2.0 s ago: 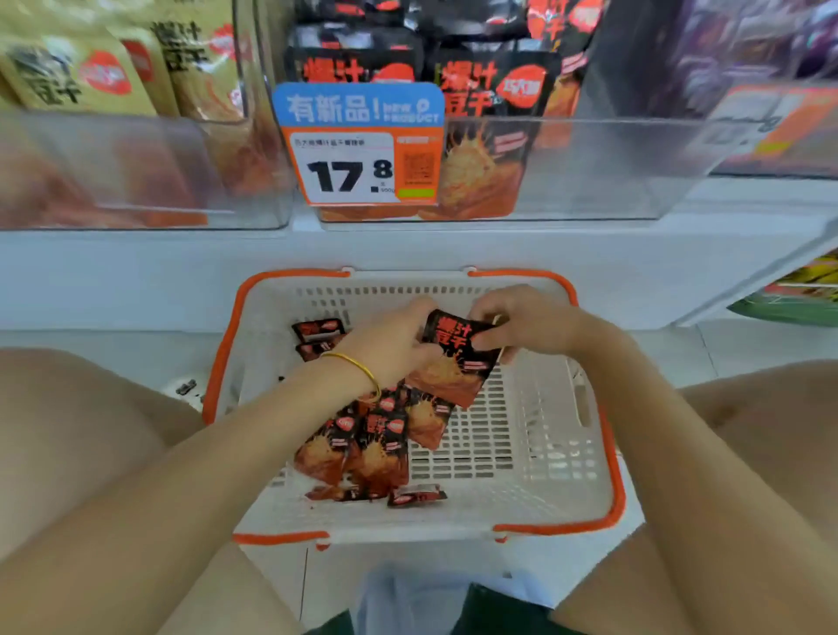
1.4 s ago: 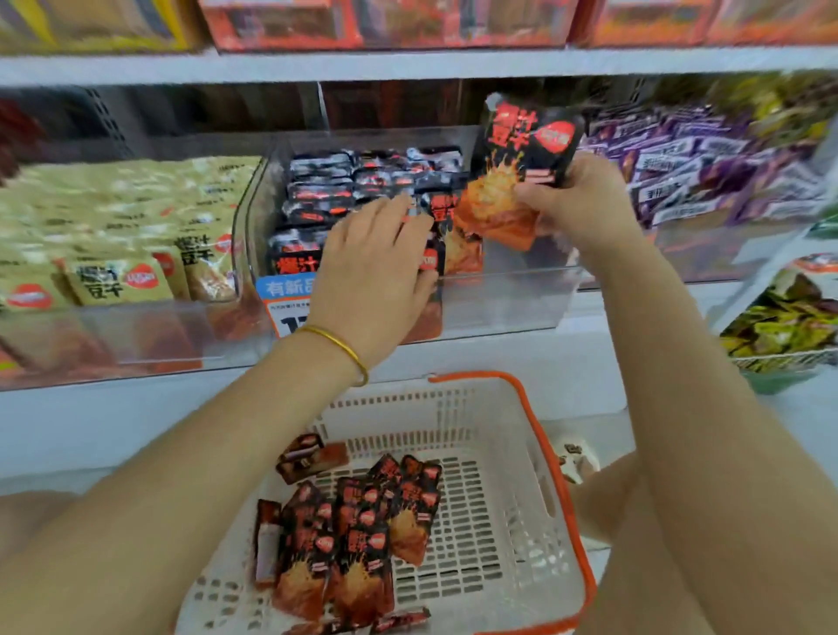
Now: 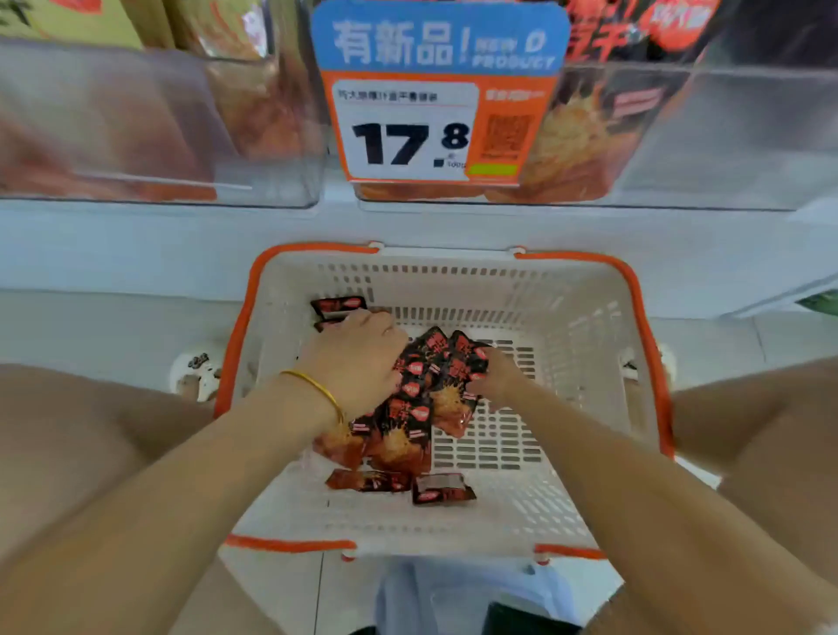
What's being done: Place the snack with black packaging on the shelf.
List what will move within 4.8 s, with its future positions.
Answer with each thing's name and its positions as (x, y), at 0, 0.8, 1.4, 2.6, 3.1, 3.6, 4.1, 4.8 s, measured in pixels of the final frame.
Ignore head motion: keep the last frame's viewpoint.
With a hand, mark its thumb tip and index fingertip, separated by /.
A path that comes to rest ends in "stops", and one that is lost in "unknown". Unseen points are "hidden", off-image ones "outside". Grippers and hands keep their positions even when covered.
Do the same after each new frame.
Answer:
black snack packet: (456, 388) (469, 388) outside outside outside outside outside hidden
black snack packet: hidden hidden (500, 420) (500, 420) (449, 390) (520, 368) outside (689, 13)
left hand: (398, 360)/(401, 330) (450, 382)/(441, 346) (738, 9)/outside (453, 311)/(484, 282) (385, 338)/(394, 317) (522, 338)/(510, 298) (701, 69)/outside (587, 122)/outside
right hand: (464, 383)/(473, 366) (504, 357)/(514, 366) outside (545, 296)/(561, 296) (457, 395)/(476, 385) (537, 359)/(540, 348) outside outside

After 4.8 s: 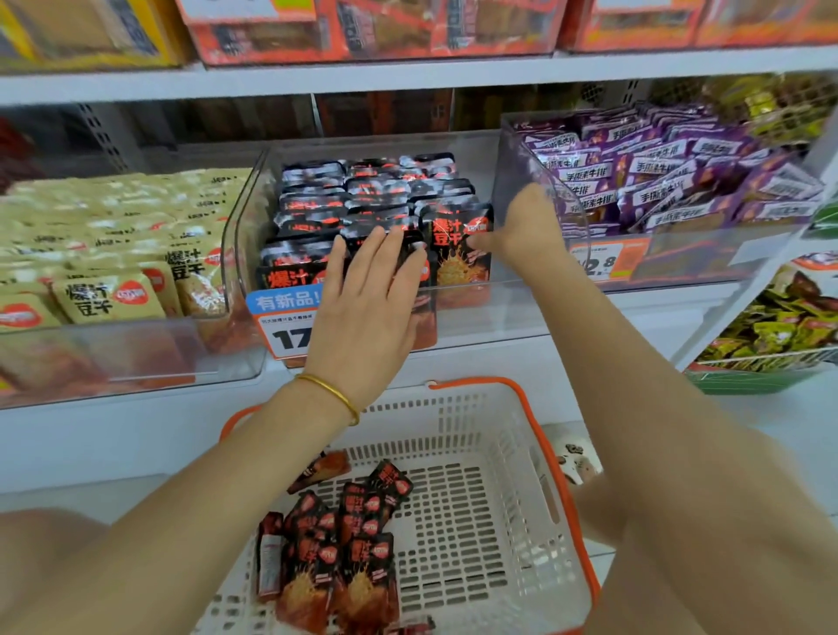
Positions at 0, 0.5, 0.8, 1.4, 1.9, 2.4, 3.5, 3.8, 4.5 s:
black snack packet: (367, 580) (367, 580) (363, 580) (374, 543) (461, 397) (474, 258) (463, 275) stops
black snack packet: hidden hidden hidden hidden (393, 558) (393, 558) (393, 558) (392, 579) (476, 365)
left hand: (399, 313)/(409, 253) (309, 480)/(329, 460) (299, 466)/(312, 451) (319, 487)/(331, 475) (447, 379)/(435, 369) (415, 316)/(408, 248) (312, 473)/(325, 443) (321, 479)/(329, 457) (462, 343)/(454, 341)
right hand: (463, 236)/(510, 205) (389, 469)/(396, 477) (367, 531)/(380, 507) (392, 517)/(387, 519) (481, 384)/(480, 368) (486, 235)/(495, 217) (390, 525)/(393, 491) (407, 550)/(405, 544) (479, 360)/(493, 337)

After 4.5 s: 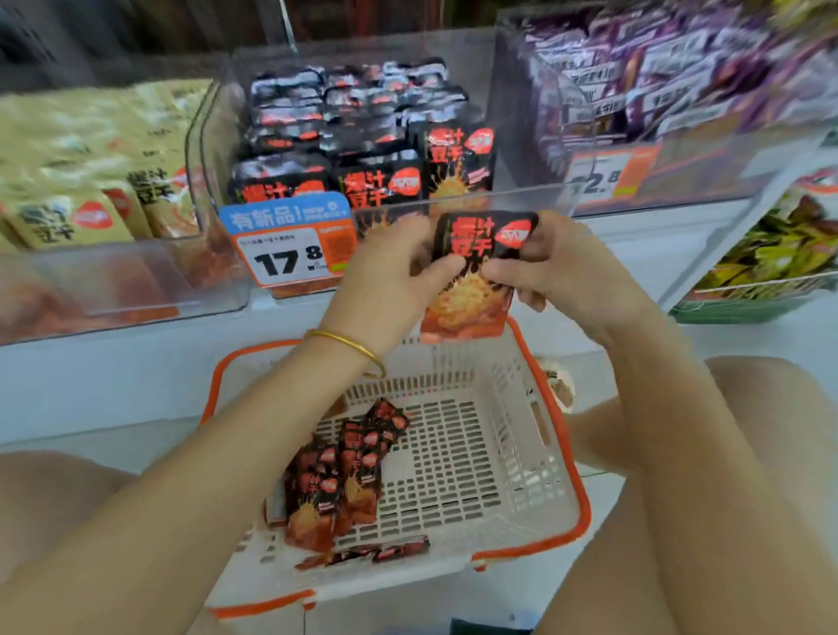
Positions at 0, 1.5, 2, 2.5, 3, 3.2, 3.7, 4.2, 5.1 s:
black snack packet: (474, 275) (458, 195) (458, 195) (458, 195) (458, 195) hidden hidden hidden hidden
black snack packet: (401, 550) (386, 539) (401, 503) (408, 397) (522, 87) (463, 172) (460, 188) stops
black snack packet: (361, 482) (361, 482) (361, 482) (361, 482) (361, 482) (361, 482) (361, 482) (360, 477) (396, 400)
left hand: (458, 255)/(450, 253) (334, 424)/(343, 405) (360, 438)/(364, 423) (384, 374)/(376, 375) (408, 218)/(411, 159) (400, 230)/(407, 171) (375, 277)/(406, 233) (299, 414)/(309, 389) (392, 386)/(385, 379)
right hand: (477, 272)/(492, 246) (363, 557)/(381, 541) (388, 464)/(406, 477) (421, 359)/(417, 357) (523, 90)/(528, 77) (475, 167)/(489, 169) (483, 152)/(527, 126) (363, 448)/(370, 425) (411, 375)/(405, 368)

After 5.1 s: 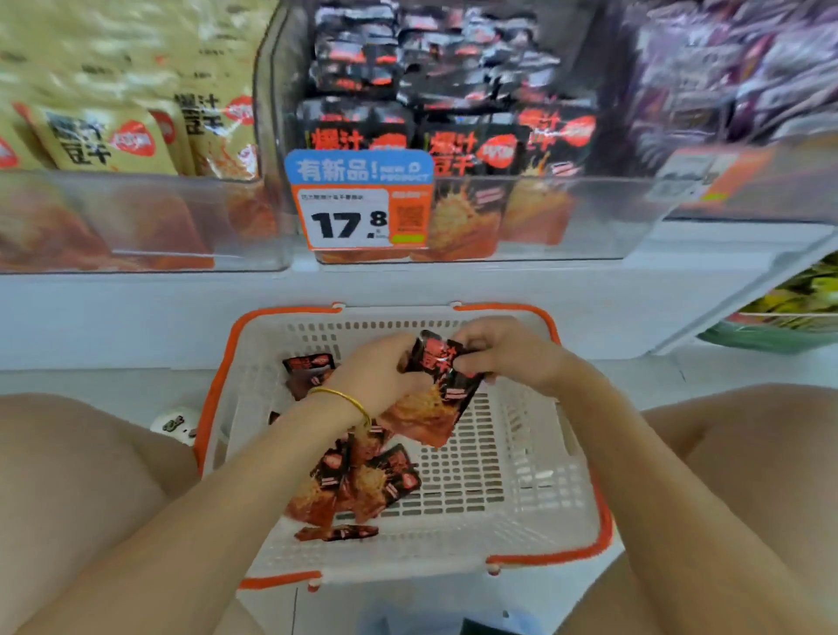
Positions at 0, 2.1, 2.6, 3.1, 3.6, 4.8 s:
black snack packet: (432, 389) hidden hidden (559, 191) (559, 191) hidden
black snack packet: (318, 490) (303, 490) (311, 481) (459, 336) (600, 99) (543, 195)
left hand: (433, 375)/(426, 365) (292, 393)/(303, 383) (284, 396)/(294, 387) (441, 313)/(436, 306) (502, 153)/(520, 104) (300, 384)/(315, 375)
right hand: (455, 366)/(451, 358) (337, 462)/(332, 460) (349, 450)/(336, 450) (477, 307)/(484, 299) (647, 47)/(654, 47) (372, 432)/(384, 402)

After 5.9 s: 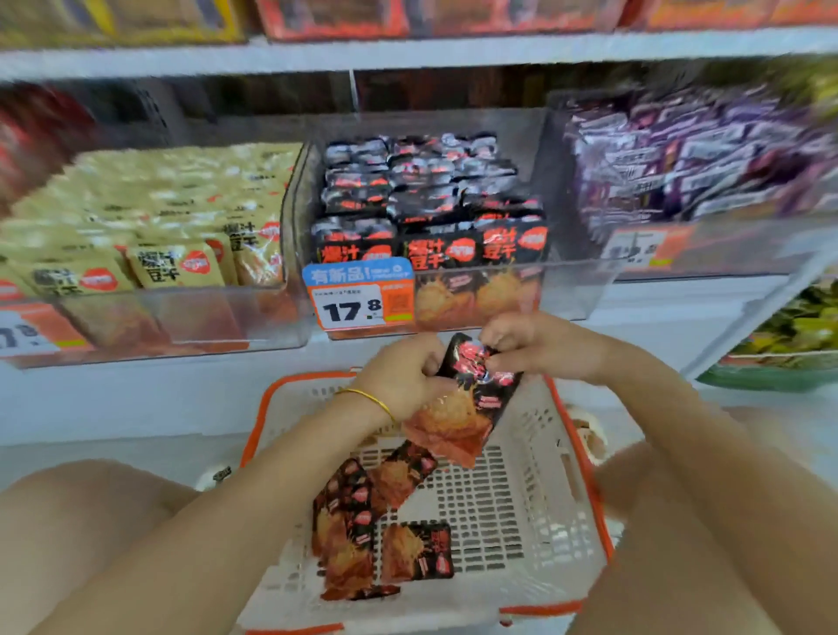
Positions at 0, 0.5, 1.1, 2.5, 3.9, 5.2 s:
black snack packet: (465, 399) (596, 85) (523, 166) (523, 149) (523, 149) hidden
black snack packet: (342, 434) (342, 434) hidden hidden (420, 418) (578, 133)
left hand: (455, 384)/(446, 372) (540, 129)/(534, 102) (514, 164)/(503, 140) (386, 417)/(398, 397) (401, 408)/(401, 399) (559, 143)/(564, 132)
right hand: (488, 369)/(487, 357) (621, 64)/(630, 56) (537, 128)/(526, 131) (457, 382)/(436, 389) (453, 410)/(440, 427) (656, 49)/(665, 36)

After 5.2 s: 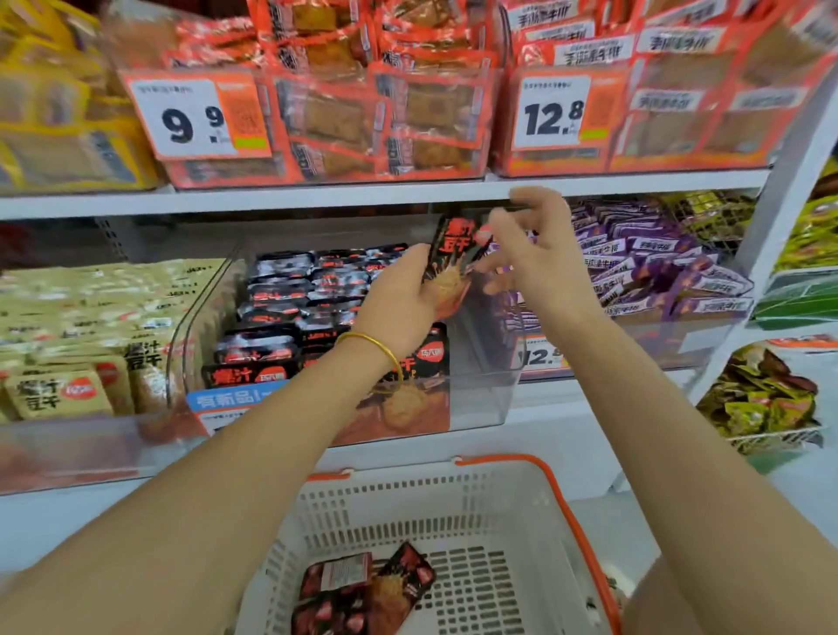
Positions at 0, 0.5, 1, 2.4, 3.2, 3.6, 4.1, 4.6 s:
black snack packet: (452, 266) (449, 255) (443, 276) (425, 264) (435, 269) (435, 269) hidden hidden
left hand: (434, 276)/(441, 265) (426, 314)/(414, 286) (424, 316)/(413, 291) (424, 318)/(412, 293) (424, 318)/(411, 293) (432, 325)/(417, 309) (331, 568)/(332, 554) (347, 583)/(343, 564)
right hand: (491, 209)/(500, 198) (471, 235)/(473, 240) (475, 269)/(466, 253) (449, 280)/(442, 253) (432, 297)/(421, 310) (456, 299)/(444, 280) (419, 579)/(415, 588) (413, 607)/(409, 579)

